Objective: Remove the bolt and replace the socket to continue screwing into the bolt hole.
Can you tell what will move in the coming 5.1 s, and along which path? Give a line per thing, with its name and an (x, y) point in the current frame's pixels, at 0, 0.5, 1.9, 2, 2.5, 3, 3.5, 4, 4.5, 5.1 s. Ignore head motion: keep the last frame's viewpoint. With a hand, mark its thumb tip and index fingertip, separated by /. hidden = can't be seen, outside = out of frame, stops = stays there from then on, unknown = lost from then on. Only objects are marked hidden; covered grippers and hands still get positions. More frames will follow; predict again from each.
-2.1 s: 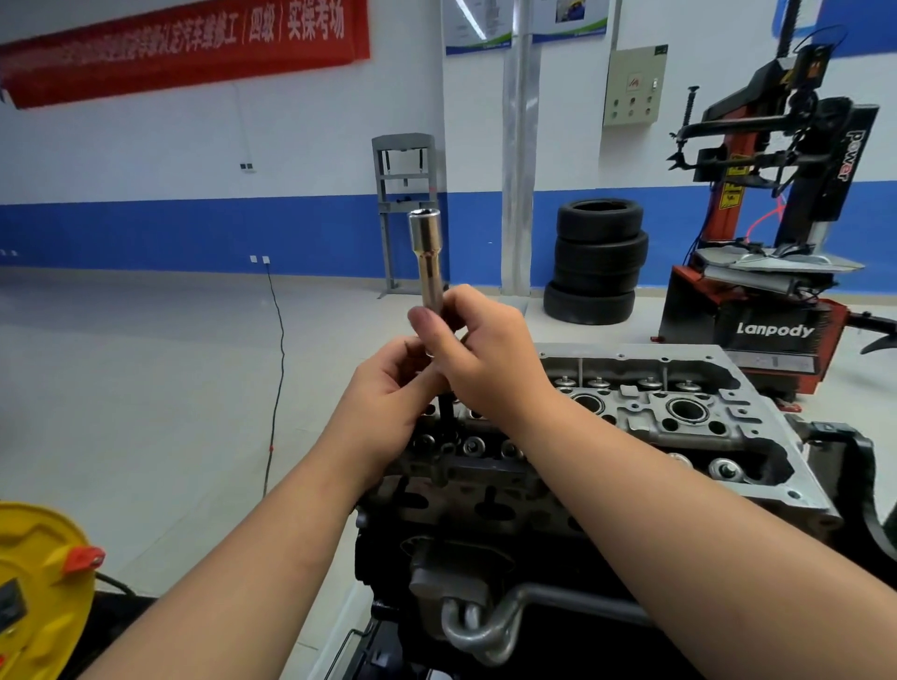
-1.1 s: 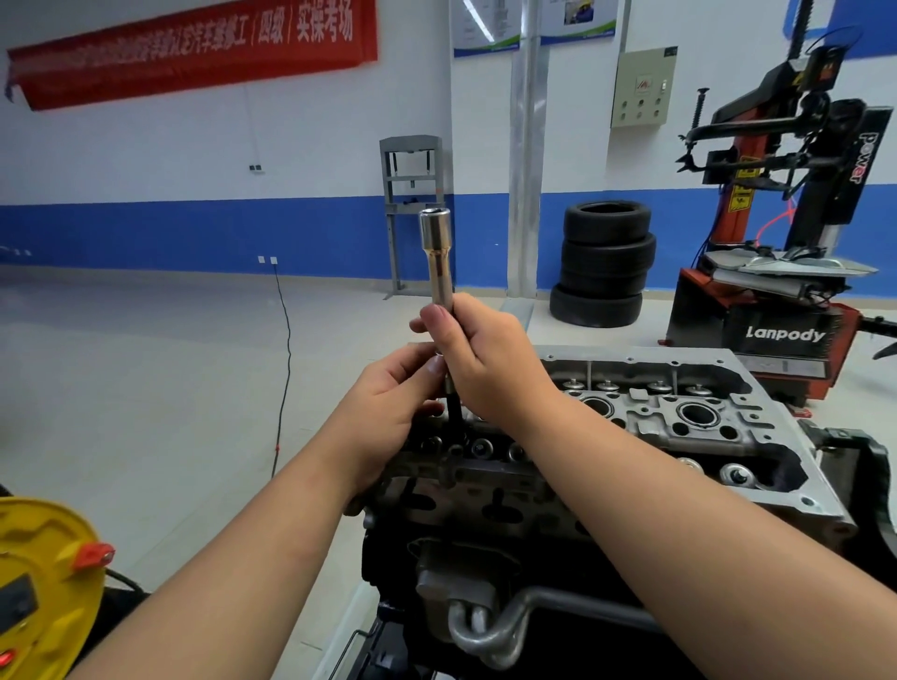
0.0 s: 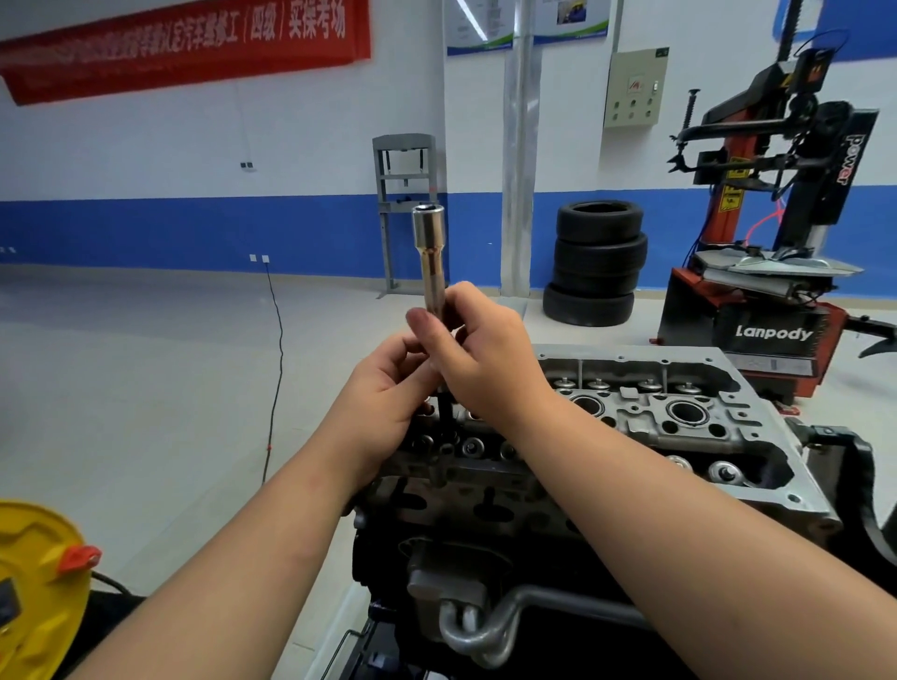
left hand: (442, 351)/(455, 342) (432, 349)/(454, 341) (431, 345)/(459, 343) (442, 347)/(458, 333) (448, 355)/(456, 332) (442, 353)/(453, 337) (453, 357)/(452, 346) (438, 341)/(462, 350) (434, 340)/(464, 353) (434, 339)/(469, 360)
right hand: (411, 310)/(432, 327) (418, 310)/(419, 330) (413, 306)/(414, 331) (399, 313)/(419, 327) (398, 316)/(421, 328) (403, 310)/(428, 317) (389, 327)/(415, 306) (411, 249)/(415, 258) (404, 195)/(401, 237) (400, 199)/(403, 239)

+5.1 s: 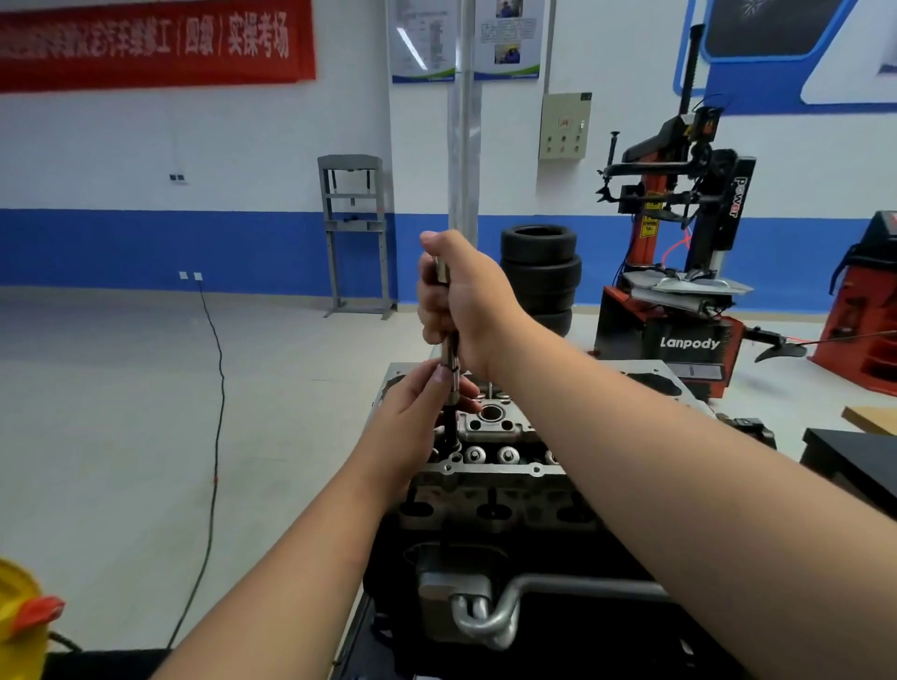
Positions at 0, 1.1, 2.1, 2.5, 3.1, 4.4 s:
left hand: (446, 362)/(474, 379) (445, 357)/(465, 370) (450, 363)/(455, 368) (439, 359)/(461, 365) (449, 363)/(453, 365) (450, 362)/(451, 366)
right hand: (421, 245)/(428, 279) (436, 299)/(430, 298) (430, 324)/(435, 336) (430, 324)/(428, 330) (430, 321)/(445, 329) (428, 323)/(435, 330)

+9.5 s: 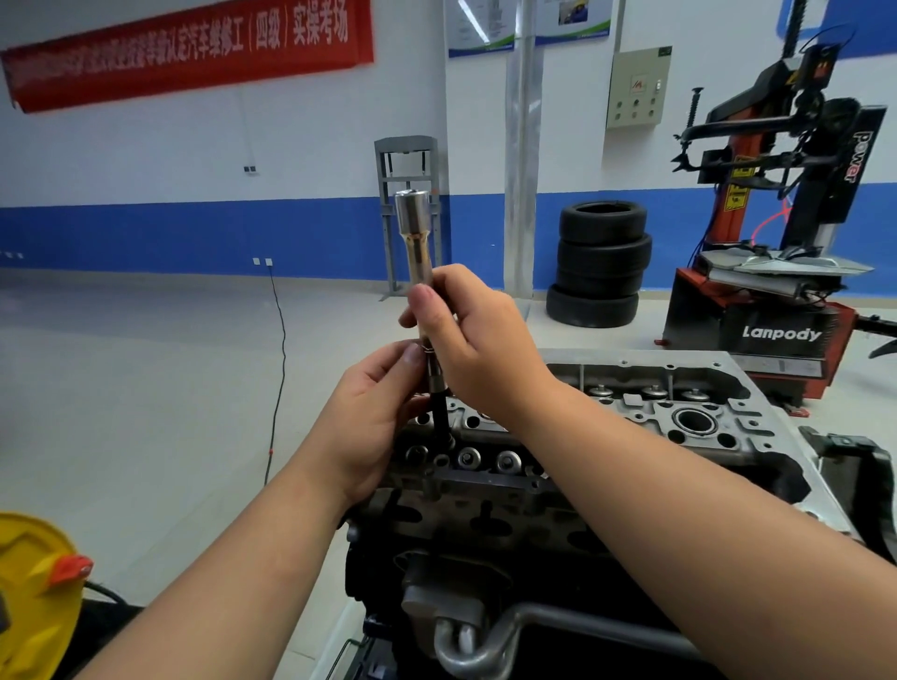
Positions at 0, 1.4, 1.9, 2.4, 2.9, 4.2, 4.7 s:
right hand: (414, 289)/(413, 304) (414, 283)/(399, 311) (412, 288)/(403, 300) (394, 299)/(408, 304) (400, 296)/(415, 304) (403, 295)/(414, 310) (414, 287)/(415, 315)

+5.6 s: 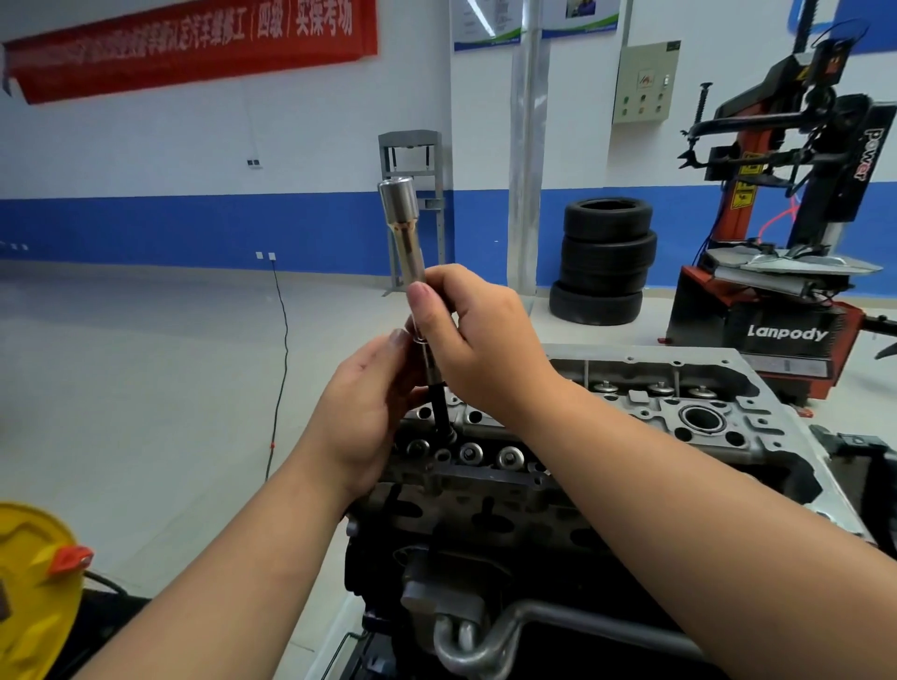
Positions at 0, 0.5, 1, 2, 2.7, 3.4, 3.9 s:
left hand: (407, 336)/(445, 345) (422, 345)/(450, 347) (437, 341)/(465, 344) (444, 341)/(452, 339) (422, 334)/(450, 340) (440, 339)/(446, 335) (423, 334)/(452, 339)
right hand: (416, 285)/(411, 290) (414, 282)/(411, 291) (412, 285)/(411, 247) (402, 288)/(416, 243) (421, 276)/(413, 239) (408, 288)/(418, 261) (417, 281)/(414, 252)

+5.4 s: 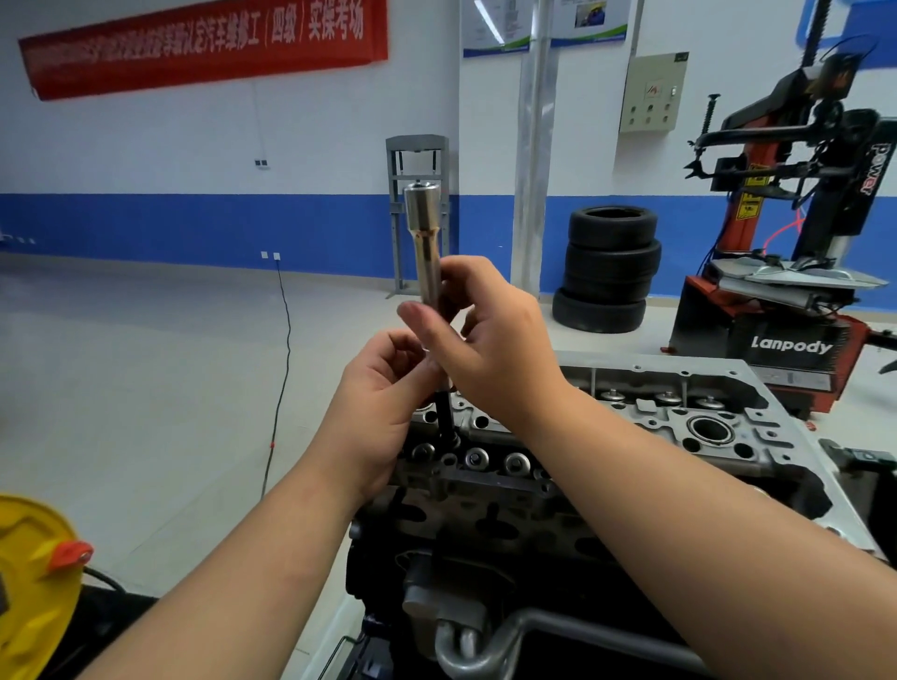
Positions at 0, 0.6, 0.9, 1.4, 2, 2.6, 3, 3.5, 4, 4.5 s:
left hand: (440, 348)/(446, 335) (440, 336)/(465, 341) (445, 349)/(449, 341) (435, 337)/(456, 339) (423, 340)/(453, 332) (443, 348)/(452, 328) (444, 348)/(456, 328) (446, 351)/(451, 332) (447, 344)/(448, 337) (437, 342)/(460, 339)
right hand: (409, 298)/(428, 269) (435, 288)/(429, 254) (414, 298)/(423, 273) (424, 290)/(424, 270) (430, 292)/(435, 249) (405, 304)/(417, 262) (413, 296)/(426, 253) (410, 297)/(431, 250) (414, 296)/(429, 256) (426, 296)/(431, 252)

